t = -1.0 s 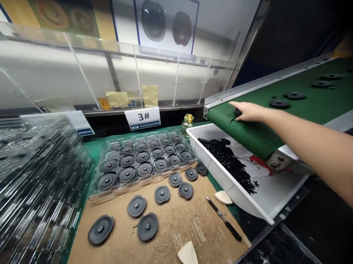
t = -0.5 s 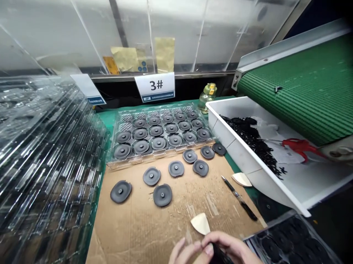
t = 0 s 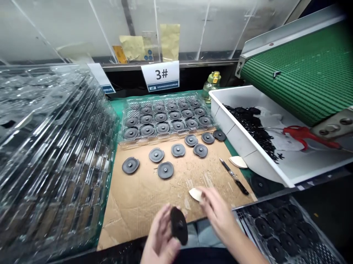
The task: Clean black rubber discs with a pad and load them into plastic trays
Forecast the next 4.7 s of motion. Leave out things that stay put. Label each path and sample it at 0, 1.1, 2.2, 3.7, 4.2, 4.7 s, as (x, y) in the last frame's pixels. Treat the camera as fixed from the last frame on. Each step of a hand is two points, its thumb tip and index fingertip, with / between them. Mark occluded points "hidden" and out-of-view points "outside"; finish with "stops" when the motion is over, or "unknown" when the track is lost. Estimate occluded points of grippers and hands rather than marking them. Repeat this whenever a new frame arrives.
black rubber disc: (179, 225) (172, 263) (190, 259) hidden (190, 253) hidden
cream wedge-shaped cleaning pad: (196, 194) (158, 225) (162, 245) outside (191, 227) (177, 217)
left hand: (173, 237)/(170, 207) outside/(177, 225) (185, 244)/(193, 229) unknown
right hand: (197, 203)/(192, 195) outside/(161, 259) (191, 237)/(171, 245) outside/(154, 261) (207, 253)/(189, 243) (197, 223)/(185, 226)

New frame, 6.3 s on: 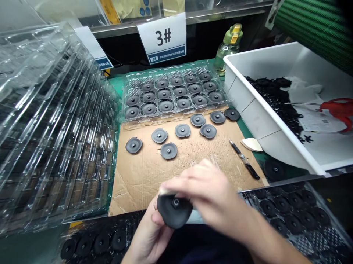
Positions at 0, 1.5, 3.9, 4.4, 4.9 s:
black rubber disc: (175, 206) (163, 219) hidden (168, 219) (175, 225)
cream wedge-shaped cleaning pad: (164, 191) (189, 170) (155, 223) (195, 172) (197, 171)
left hand: (154, 212)/(176, 184) (140, 231)/(166, 192) unknown
right hand: (183, 191)/(166, 194) (191, 171)/(180, 169) (172, 232)/(154, 232) (195, 166)/(187, 165) (207, 204)/(195, 205)

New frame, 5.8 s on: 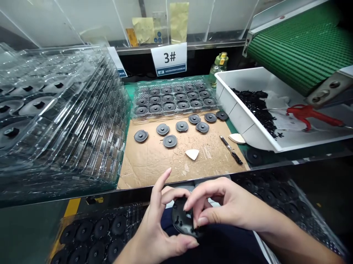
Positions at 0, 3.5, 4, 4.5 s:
black rubber disc: hidden (231, 75) (205, 108) (154, 169)
right hand: (192, 230)/(183, 213) (225, 81)/(232, 65) unknown

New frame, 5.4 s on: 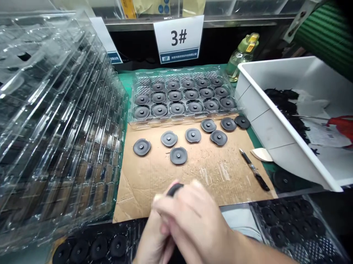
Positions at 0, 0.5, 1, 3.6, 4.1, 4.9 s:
black rubber disc: (175, 193) (195, 207) (208, 213) hidden (188, 212) (196, 222)
cream wedge-shaped cleaning pad: (158, 199) (198, 211) (169, 203) (153, 234) (204, 181) (185, 201)
left hand: (173, 214)/(175, 189) (188, 213)/(191, 186) (193, 214)/(200, 191) unknown
right hand: (178, 219)/(163, 217) (211, 203)/(197, 201) (214, 189)/(198, 190) (212, 255)/(188, 248) (213, 193)/(202, 183) (243, 217)/(210, 215)

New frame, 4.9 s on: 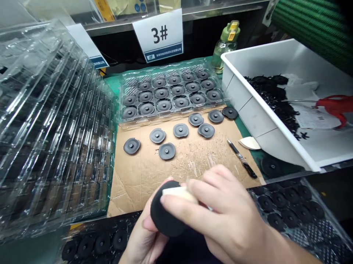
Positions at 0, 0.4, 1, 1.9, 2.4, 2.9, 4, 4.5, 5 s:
black rubber disc: (167, 209) (175, 198) (177, 200) (166, 225) (155, 235) (157, 233) (184, 224) (177, 222) (171, 233)
cream wedge-shaped cleaning pad: (178, 195) (192, 189) (217, 197) (198, 196) (145, 263) outside (200, 231) (170, 218) (190, 233)
left hand: (161, 210)/(167, 185) (155, 206)/(171, 178) (179, 213)/(168, 177) (143, 245)/(160, 197) (147, 254)/(156, 203) (153, 247)/(169, 205) (175, 229)/(188, 198) (171, 227)/(173, 193) (160, 249)/(165, 202)
right hand: (194, 198)/(172, 200) (202, 187)/(192, 183) (217, 192)/(207, 189) (201, 187)/(194, 184) outside outside/(144, 262) (210, 238)/(187, 240) (200, 236)/(183, 210) (193, 232)/(174, 225)

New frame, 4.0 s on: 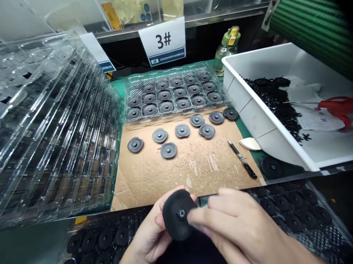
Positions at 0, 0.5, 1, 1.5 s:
black rubber disc: (180, 214) (174, 213) (168, 222) (166, 231)
cream wedge-shaped cleaning pad: (194, 219) (166, 205) (185, 221) (138, 219)
left hand: (171, 217)/(185, 192) (168, 216)/(171, 187) (157, 234)/(164, 195) (160, 216)/(175, 205)
right hand: (202, 224)/(182, 227) (193, 221)/(178, 197) (187, 219)/(170, 214) (160, 220)/(143, 227)

